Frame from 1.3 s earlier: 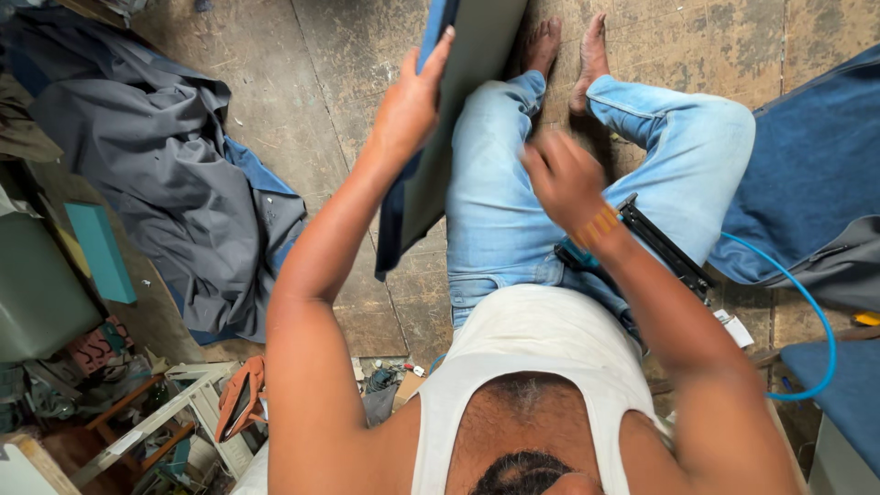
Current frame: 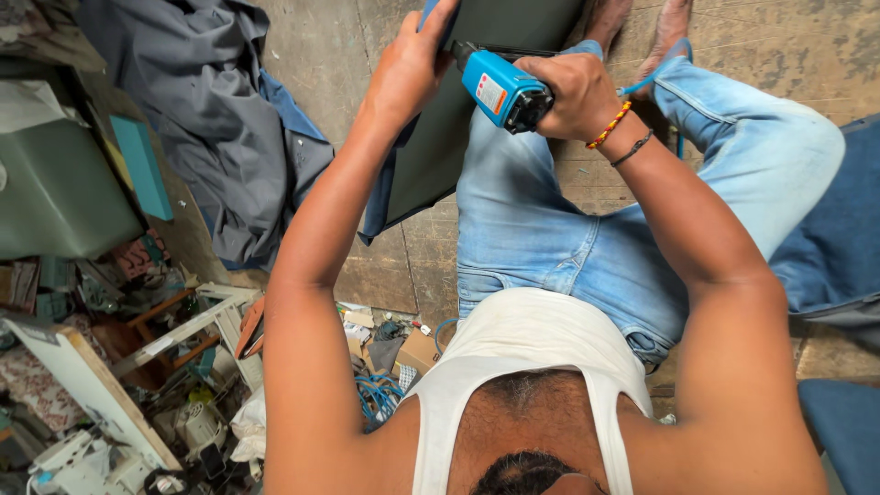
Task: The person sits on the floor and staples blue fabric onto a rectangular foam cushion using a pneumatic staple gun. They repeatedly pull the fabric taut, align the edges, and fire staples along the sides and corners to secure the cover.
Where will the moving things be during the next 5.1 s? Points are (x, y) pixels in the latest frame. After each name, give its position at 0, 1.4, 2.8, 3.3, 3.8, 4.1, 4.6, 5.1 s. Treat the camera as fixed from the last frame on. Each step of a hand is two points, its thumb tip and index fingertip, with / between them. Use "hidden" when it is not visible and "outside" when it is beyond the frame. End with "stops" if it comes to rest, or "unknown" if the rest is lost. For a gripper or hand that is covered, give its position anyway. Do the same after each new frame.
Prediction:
blue fabric-covered cushion panel: (447, 117) (471, 65) hidden hidden hidden (651, 8) outside (637, 17)
blue pneumatic staple gun: (512, 91) (691, 122) (636, 267) (645, 286) (628, 269) stops
right hand: (521, 96)/(515, 70) (674, 187)/(679, 144) (657, 297)/(674, 283) (700, 275)/(717, 256) (675, 116)/(682, 88) (621, 21)/(614, 35) (626, 47)/(613, 63) outside

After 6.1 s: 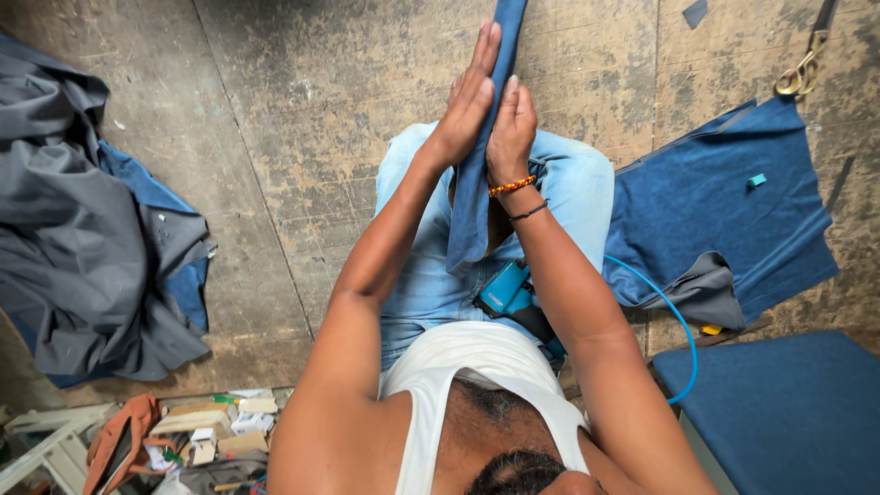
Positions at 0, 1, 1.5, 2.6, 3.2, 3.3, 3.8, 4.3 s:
blue fabric-covered cushion panel: (490, 110) (495, 82) (500, 68) (469, 98) (459, 127) (459, 125) (460, 79) (440, 128)
blue pneumatic staple gun: (514, 298) (514, 298) (514, 298) (514, 298) (529, 297) (528, 294) (552, 237) (504, 77)
left hand: (493, 83)/(497, 26) outside (543, 115)/(559, 62) (471, 72)/(476, 7) (434, 69)/(439, 12) (432, 68)/(434, 9) (426, 61)/outside (416, 82)/(415, 13)
right hand: (516, 74)/(492, 88) (529, 9)/(501, 35) (542, 26)/(507, 38) (484, 26)/(466, 48) (523, 341)/(531, 319) (526, 334)/(524, 312) (565, 283)/(576, 231) (506, 120)/(511, 106)

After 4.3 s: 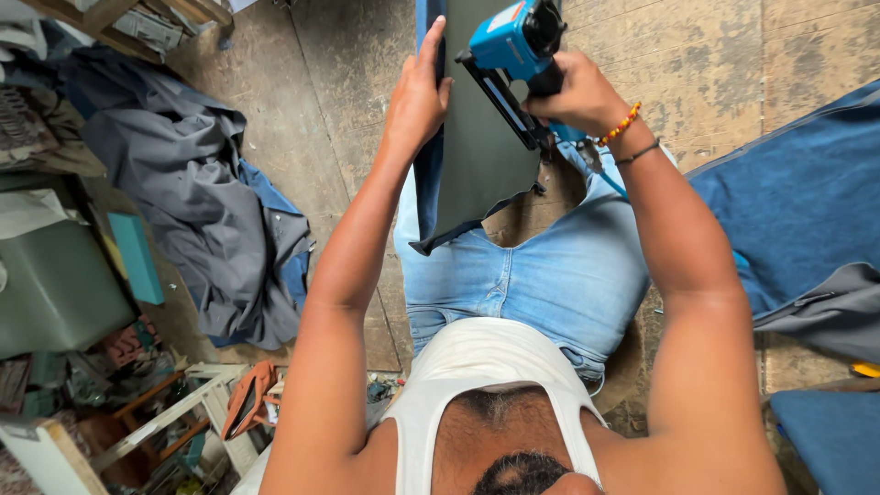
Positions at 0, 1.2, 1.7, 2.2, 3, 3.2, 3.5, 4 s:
blue fabric-covered cushion panel: (470, 124) (485, 121) (491, 127) (474, 115) (486, 124) (485, 122) (480, 114) (479, 96)
blue pneumatic staple gun: (520, 66) (568, 145) (559, 297) (520, 295) stops
left hand: (447, 82)/(435, 18) (469, 94)/(447, 17) (508, 50)/(481, 17) (509, 25)/outside (467, 81)/(466, 33) (457, 77)/(469, 26) (460, 48)/(472, 1) (481, 121)/(456, 68)
right hand: (527, 109)/(532, 95) (575, 193)/(591, 147) (563, 337)/(556, 312) (485, 68)/(469, 84) (497, 84)/(488, 96) (500, 86)/(489, 100) (488, 88)/(500, 54) (475, 90)/(470, 109)

